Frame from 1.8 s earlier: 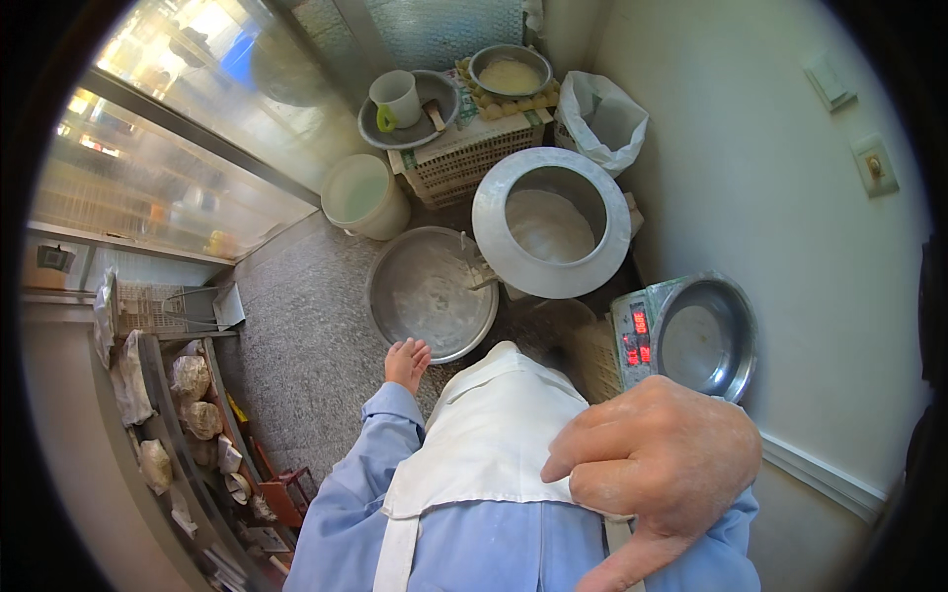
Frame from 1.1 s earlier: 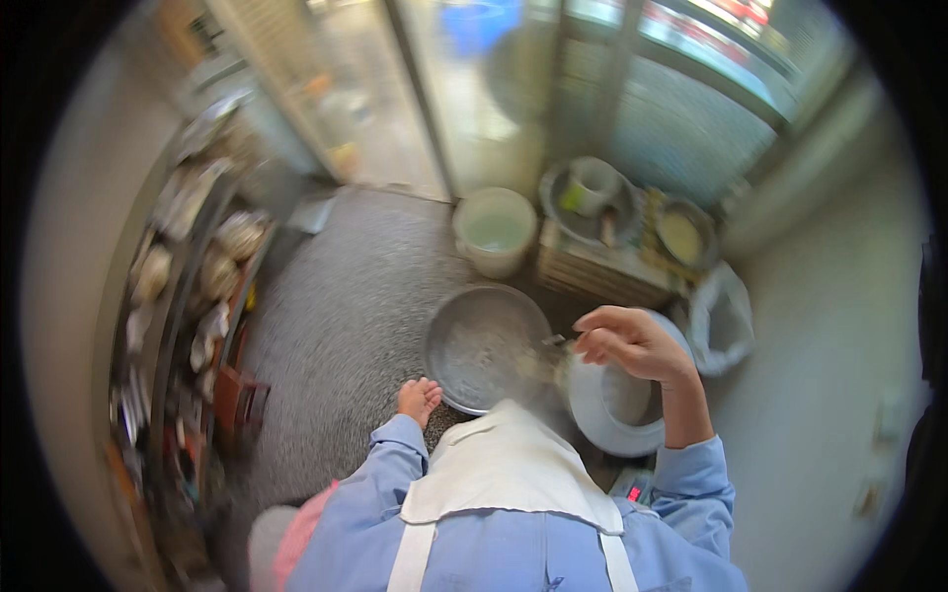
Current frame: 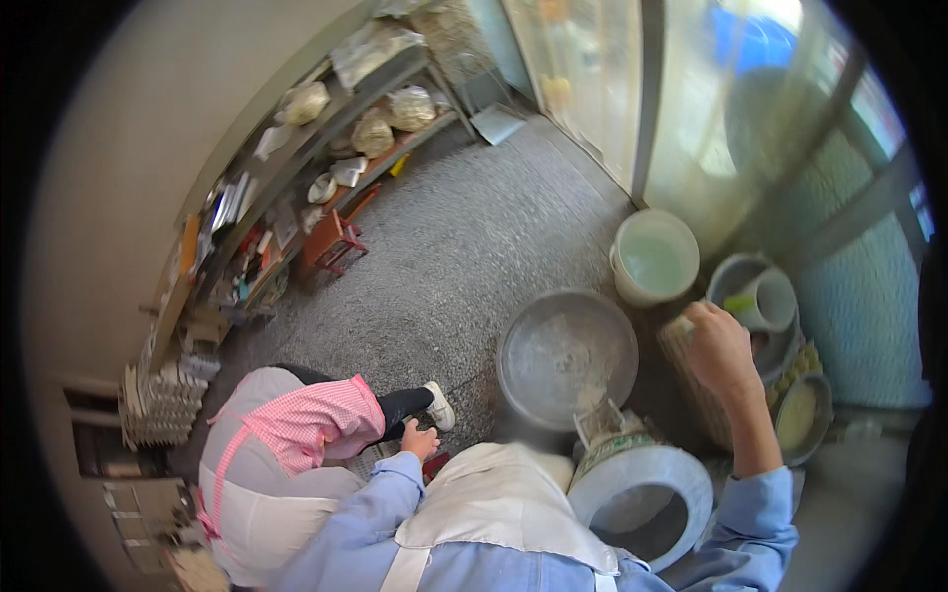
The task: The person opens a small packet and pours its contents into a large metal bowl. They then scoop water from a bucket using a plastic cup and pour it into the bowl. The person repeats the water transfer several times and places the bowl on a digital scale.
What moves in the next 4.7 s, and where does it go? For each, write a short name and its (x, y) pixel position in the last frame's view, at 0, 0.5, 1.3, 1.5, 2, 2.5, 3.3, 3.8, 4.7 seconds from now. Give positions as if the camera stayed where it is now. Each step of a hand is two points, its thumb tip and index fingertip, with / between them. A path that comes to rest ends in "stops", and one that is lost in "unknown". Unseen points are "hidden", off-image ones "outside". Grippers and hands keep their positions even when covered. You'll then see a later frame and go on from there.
translucent plastic measuring cup with green handle: (766, 302) (766, 302) (770, 343) (755, 390) (687, 369) (527, 342) (455, 359) (438, 366) (453, 366)
left hand: (433, 430)/(416, 421) (415, 451)/(398, 440) (418, 426)/(411, 419) (435, 403)/(426, 393) (465, 418)/(453, 411) (493, 415)/(503, 399) (491, 406)/(490, 399) (481, 413)/(482, 407) (495, 418)/(495, 416)
right hand: (694, 331)/(698, 330) (726, 293)/(717, 288) (752, 384)/(725, 382) (741, 445)/(710, 445) (707, 420)/(682, 442) (564, 383)/(535, 394) (560, 394)/(556, 399) (528, 401)/(525, 404) (542, 408)/(540, 411)

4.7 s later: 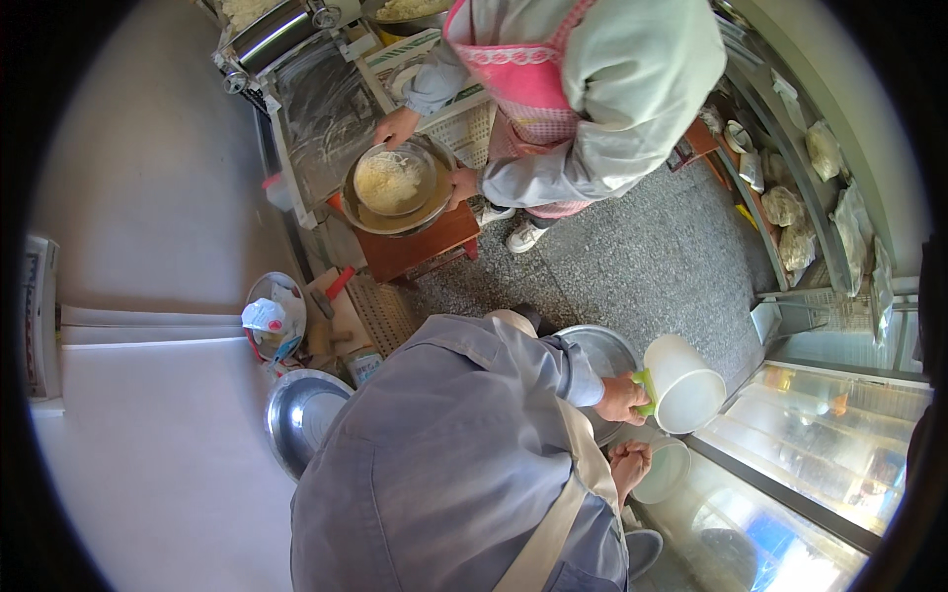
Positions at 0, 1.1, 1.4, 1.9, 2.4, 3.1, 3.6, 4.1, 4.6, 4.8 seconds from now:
translucent plastic measuring cup with green handle: (683, 385) (673, 428) (654, 480) (561, 532) (468, 562) (288, 445) (308, 431) (319, 437) (302, 452) (295, 452)
left hand: (641, 424)/(635, 416) (627, 432)/(624, 431) (616, 460)/(615, 459) (545, 478)/(548, 489) (520, 475)/(518, 497) (618, 363)/(621, 356) (610, 373)/(610, 368) (611, 364)/(611, 359) stops
right hand: (631, 446)/(633, 449) (546, 489)/(543, 482) (548, 493)/(537, 482) (555, 498)/(567, 495) (449, 525)/(466, 523) (291, 422)/(281, 415) (326, 416)/(314, 410) (335, 423)/(323, 417) (298, 433)/(294, 423) (290, 433)/(286, 423)

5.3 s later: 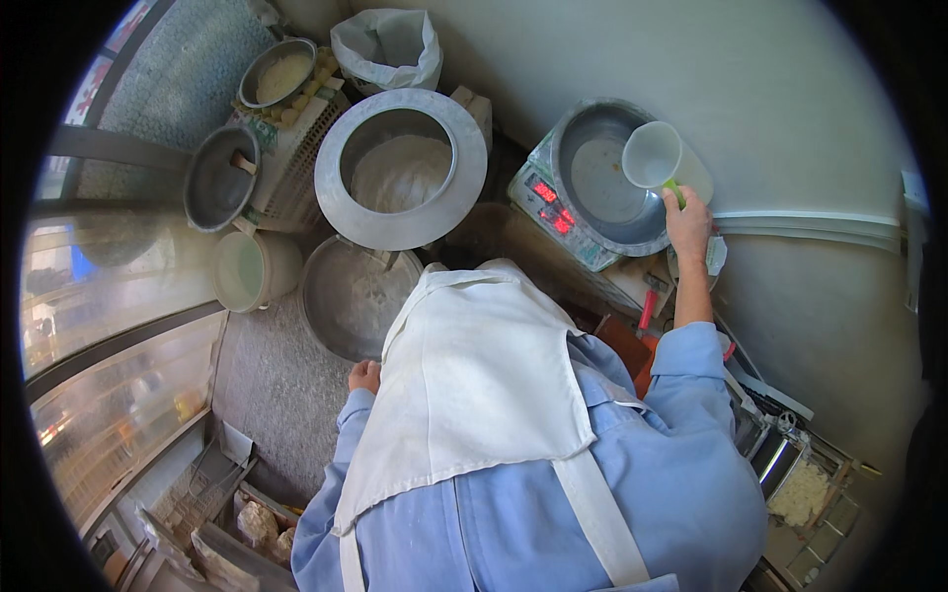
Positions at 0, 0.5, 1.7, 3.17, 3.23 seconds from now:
translucent plastic measuring cup with green handle: (665, 163) (674, 163) (677, 163) (681, 154) (683, 152)
right hand: (667, 190)/(675, 188) (672, 191)/(681, 189) (674, 192)/(683, 191) (697, 180)/(695, 184) (701, 171)/(697, 176)

